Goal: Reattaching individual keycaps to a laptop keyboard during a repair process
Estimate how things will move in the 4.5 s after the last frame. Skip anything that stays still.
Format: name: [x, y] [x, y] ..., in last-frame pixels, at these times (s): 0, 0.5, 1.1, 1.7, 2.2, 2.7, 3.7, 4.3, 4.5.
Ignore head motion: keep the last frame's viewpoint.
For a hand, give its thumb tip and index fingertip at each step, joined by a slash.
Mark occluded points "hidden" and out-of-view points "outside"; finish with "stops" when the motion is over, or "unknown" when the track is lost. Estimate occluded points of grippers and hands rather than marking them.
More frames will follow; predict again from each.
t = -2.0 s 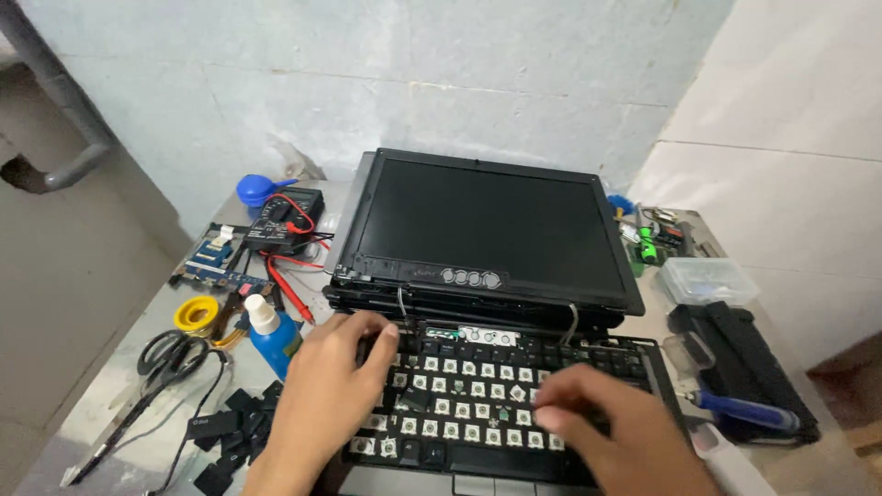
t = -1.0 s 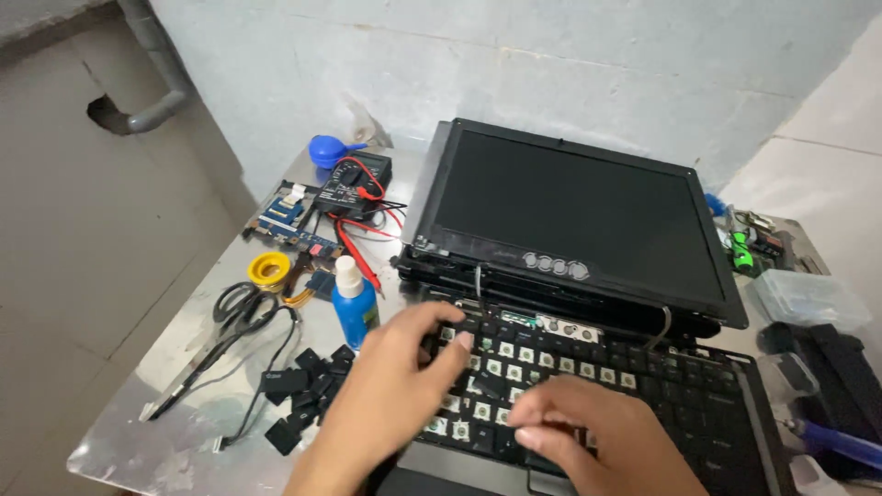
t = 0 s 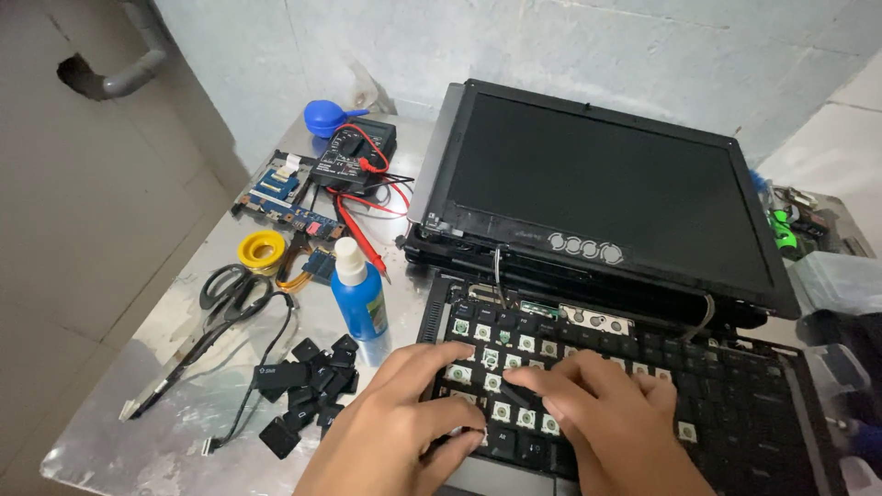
left hand: [477, 436]/[473, 432] [471, 431]/[475, 433] stops
right hand: [573, 424]/[509, 377] [563, 409]/[513, 378] [528, 433]/[485, 433] [524, 421]/[487, 437] [522, 419]/[486, 436] [525, 420]/[485, 435] [495, 456]/[495, 441] [494, 440]/[497, 461] [507, 416]/[504, 441]

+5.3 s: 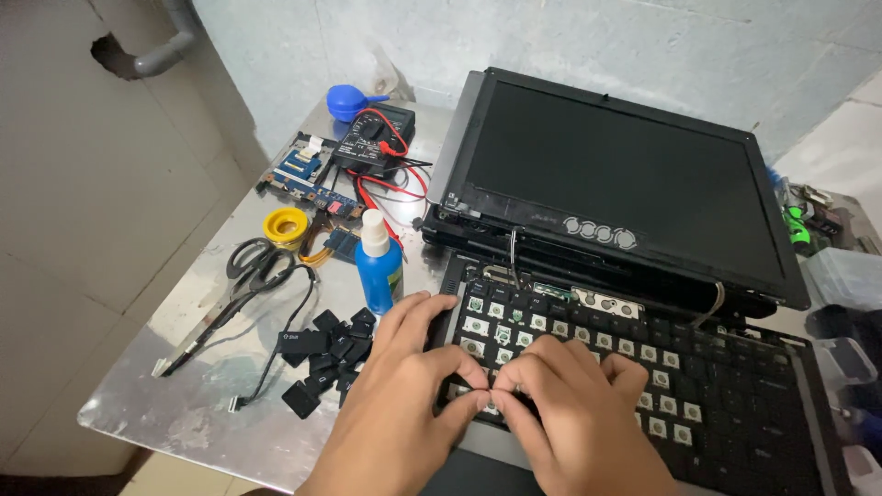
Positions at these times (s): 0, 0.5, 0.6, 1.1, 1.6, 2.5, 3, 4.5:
right hand: [506, 391]/[505, 398] [521, 390]/[498, 411] [515, 396]/[499, 411] [496, 415]/[492, 409] [504, 404]/[500, 421] [490, 404]/[495, 414] [493, 402]/[503, 404] [552, 435]/[530, 405]

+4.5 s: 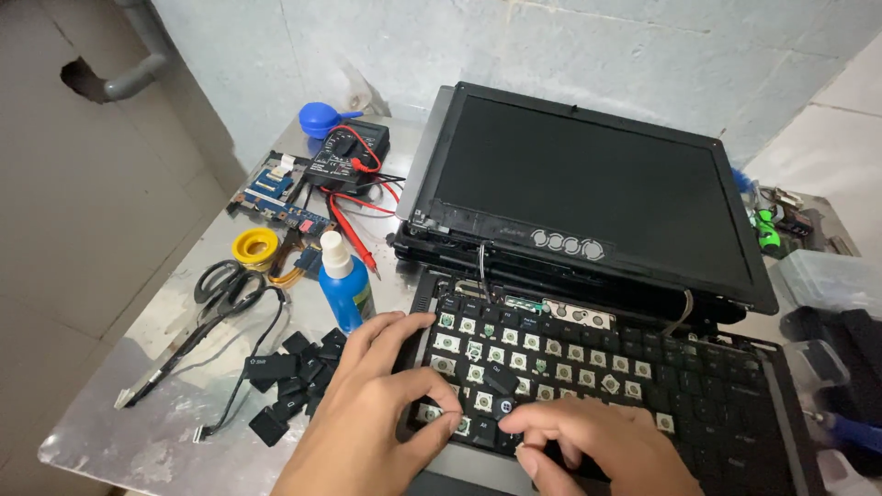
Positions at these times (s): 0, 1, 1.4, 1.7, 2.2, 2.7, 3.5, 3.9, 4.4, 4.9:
left hand: [446, 416]/[447, 420] [447, 416]/[447, 417] [450, 415]/[446, 420] [449, 413]/[448, 418] [448, 416]/[451, 416] [448, 415]/[452, 412] [450, 415]/[453, 414] [459, 426]/[460, 418] [458, 417]/[460, 426] [452, 424]/[466, 425]
right hand: [526, 452]/[503, 422] [518, 439]/[483, 438] [510, 423]/[472, 437] [472, 461]/[470, 443] [461, 467]/[469, 444] [465, 474]/[469, 439] [491, 460]/[483, 440] [514, 424]/[473, 433] [503, 414]/[483, 419] [536, 430]/[479, 425]

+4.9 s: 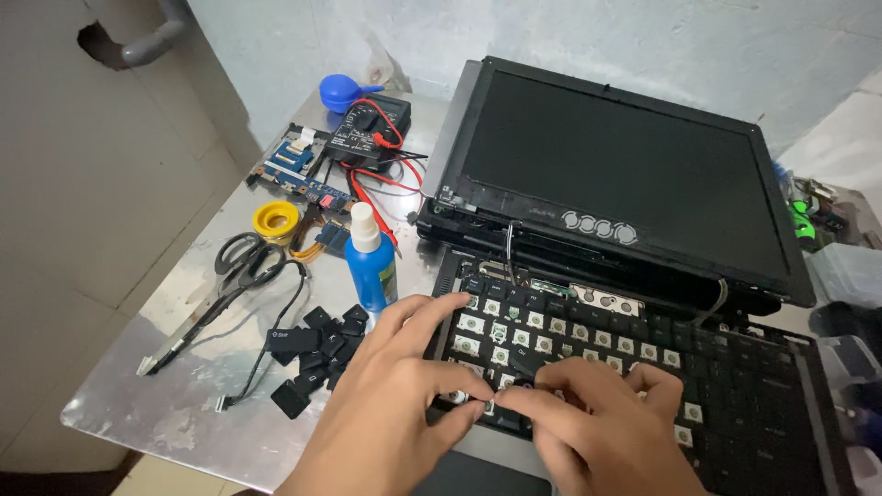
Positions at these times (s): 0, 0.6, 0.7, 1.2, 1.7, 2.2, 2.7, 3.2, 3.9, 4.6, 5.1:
left hand: [475, 405]/[490, 406] [467, 402]/[477, 411] [467, 405]/[473, 409] [467, 400]/[474, 402] [477, 395]/[478, 389] [475, 394]/[471, 388] [480, 390]/[466, 374] [467, 369]/[461, 358] [477, 403]/[483, 403] [478, 394]/[474, 400] [477, 394]/[479, 396]
right hand: [559, 415]/[500, 407] [561, 418]/[496, 411] [553, 416]/[495, 410] [524, 434]/[515, 444] [492, 444]/[508, 432] [491, 431]/[496, 408] [499, 421]/[498, 401] [535, 398]/[492, 381] [529, 388]/[512, 374] [528, 393]/[512, 389] [528, 396]/[513, 387]

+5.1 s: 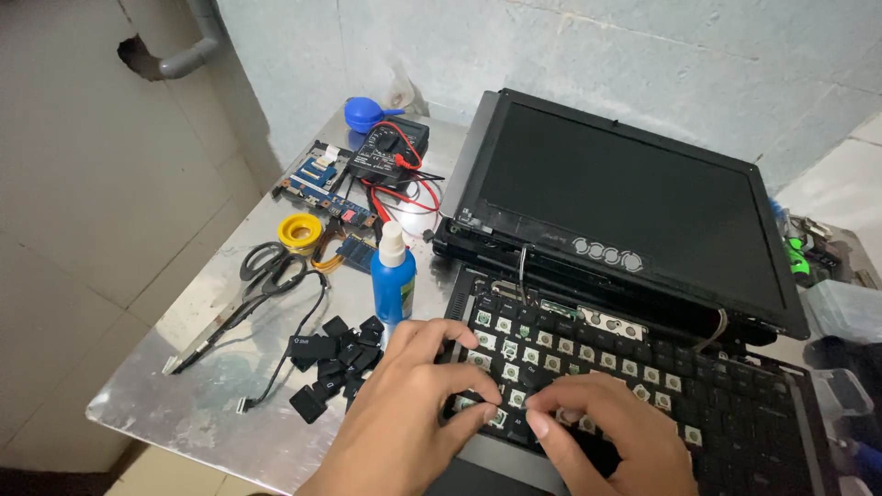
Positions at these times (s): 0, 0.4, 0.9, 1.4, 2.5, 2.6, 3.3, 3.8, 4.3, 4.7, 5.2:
left hand: [489, 408]/[492, 410] [485, 405]/[490, 412] [491, 407]/[490, 408] [487, 400]/[485, 409] [487, 405]/[489, 413] [488, 405]/[488, 418] [496, 411]/[500, 421] [485, 417]/[500, 414] [485, 416]/[500, 418] [501, 410]/[497, 418] [499, 423]/[490, 410]
right hand: [538, 412]/[523, 403] [533, 413]/[523, 406] [530, 414]/[524, 412] [541, 417]/[505, 423] [546, 445]/[501, 429] [516, 458]/[501, 426] [500, 495]/[508, 431] [524, 448]/[513, 420] [515, 433]/[548, 451] [526, 425]/[550, 449] [552, 438]/[523, 422]

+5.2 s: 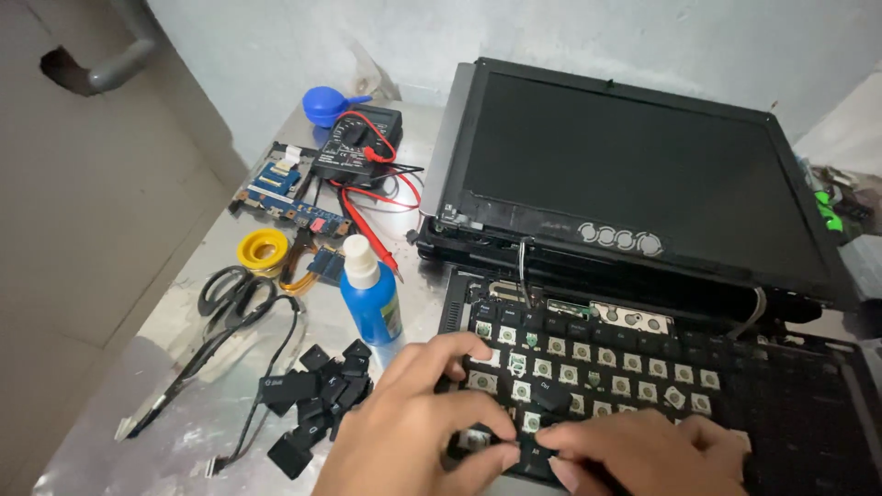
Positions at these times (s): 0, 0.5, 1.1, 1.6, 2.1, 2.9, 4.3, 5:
left hand: [512, 457]/[500, 444] [453, 400]/[459, 397] [456, 401]/[457, 406] [460, 404]/[460, 404] [467, 411]/[466, 409] [474, 417]/[476, 416] [473, 416]/[467, 409] [499, 445]/[479, 431]
right hand: [574, 456]/[539, 439] [522, 435]/[510, 433] [515, 435]/[506, 446] [516, 435]/[509, 457] [523, 442]/[511, 426] [521, 460]/[522, 449] [521, 441]/[515, 441] [511, 439]/[517, 451]

